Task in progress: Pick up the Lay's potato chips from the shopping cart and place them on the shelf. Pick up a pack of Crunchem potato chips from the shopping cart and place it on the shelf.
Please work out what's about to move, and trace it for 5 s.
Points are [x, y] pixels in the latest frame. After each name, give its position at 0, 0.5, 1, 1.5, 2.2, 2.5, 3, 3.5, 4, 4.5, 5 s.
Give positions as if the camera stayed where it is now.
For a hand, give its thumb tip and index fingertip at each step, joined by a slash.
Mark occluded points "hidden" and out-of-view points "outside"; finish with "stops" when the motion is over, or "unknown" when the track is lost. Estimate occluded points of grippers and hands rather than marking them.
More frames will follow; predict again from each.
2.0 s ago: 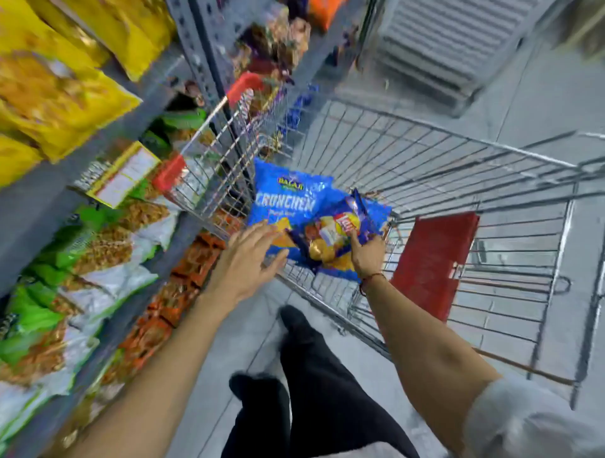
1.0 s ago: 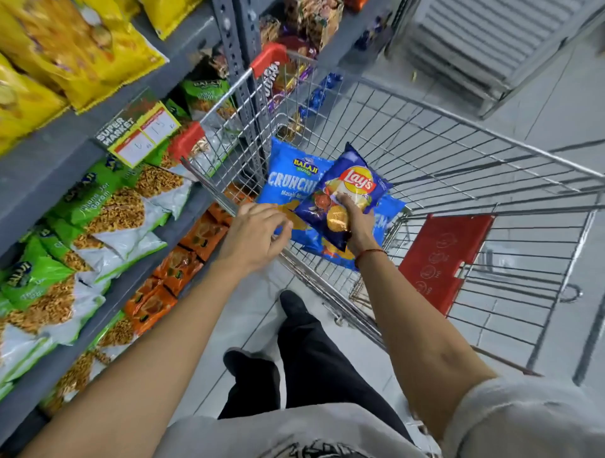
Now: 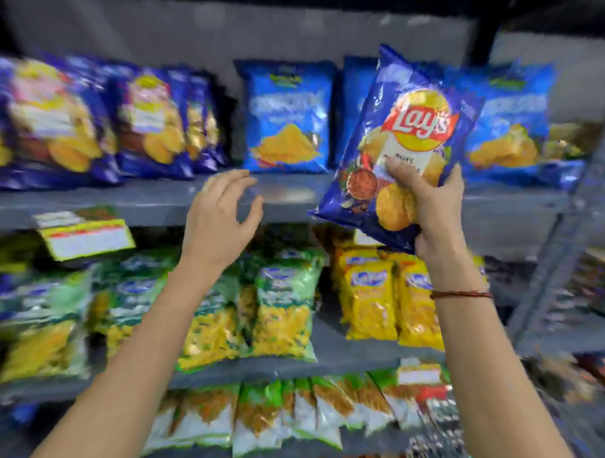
dark blue Lay's chips bag: [399, 153] [198, 110] [164, 132] stops
blue Crunchem chips bag: outside outside outside outside outside outside outside outside [555, 413] [594, 219] [442, 103]
left hand: [257, 198]/[253, 184] [160, 209]/[135, 191] [156, 208]/[134, 196] [236, 213]/[225, 196] [469, 422]/[465, 404] outside/[490, 441] outside outside [540, 395]/[527, 387] [565, 230]/[539, 212] [441, 118]/[410, 100]
right hand: [386, 165]/[412, 146] [182, 98]/[220, 90] [153, 120]/[191, 118] [281, 152]/[297, 143] outside outside outside outside [571, 416]/[585, 424] outside [467, 94]/[480, 88]

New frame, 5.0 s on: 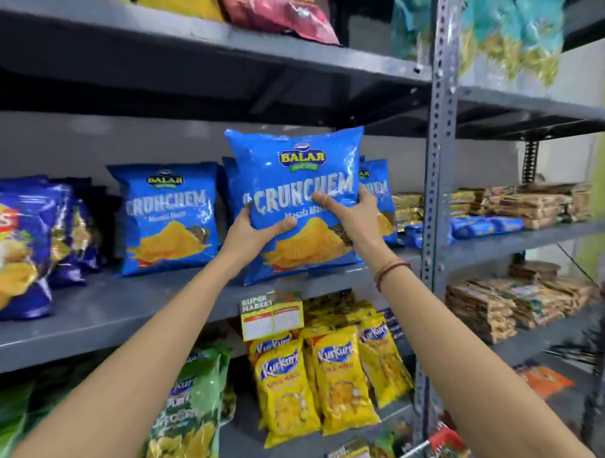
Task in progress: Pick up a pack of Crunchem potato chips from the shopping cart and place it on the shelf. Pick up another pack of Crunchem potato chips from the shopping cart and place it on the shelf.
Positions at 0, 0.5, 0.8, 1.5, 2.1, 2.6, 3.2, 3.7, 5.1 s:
blue Crunchem chips bag: [297, 203] [280, 213] [277, 214] [286, 219] stops
blue Crunchem chips bag: outside outside outside outside outside outside outside [487, 452] [163, 220]
left hand: [294, 218]/[274, 200] [280, 229]/[251, 213] [272, 239]/[237, 220] [443, 391]/[437, 364] outside outside outside outside/[449, 449] [147, 249]/[125, 227]
right hand: [314, 196]/[327, 188] [292, 205]/[308, 192] [295, 219]/[320, 203] [476, 398]/[489, 393] outside outside outside outside [169, 234]/[189, 215]

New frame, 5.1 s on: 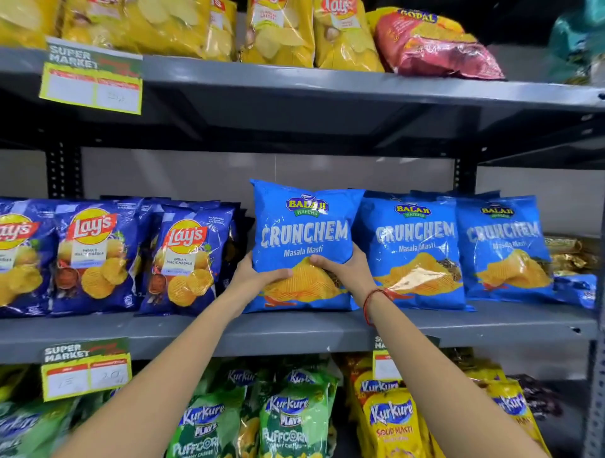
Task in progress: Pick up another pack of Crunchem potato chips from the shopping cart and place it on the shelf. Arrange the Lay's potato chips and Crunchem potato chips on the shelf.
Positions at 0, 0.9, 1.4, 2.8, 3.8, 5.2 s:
dark blue Lay's chips bag: [186, 259] [186, 259] [184, 258] [174, 253] stops
left hand: [292, 271]/[275, 249] [222, 296]/[204, 268] [158, 320]/[136, 323] [269, 249]/[253, 242] [297, 252]/[260, 235] [404, 253]/[391, 251]
right hand: [310, 259]/[324, 242] [254, 252]/[278, 229] [177, 291]/[202, 270] [321, 247]/[344, 237] [315, 247]/[350, 230] [435, 237]/[443, 234]

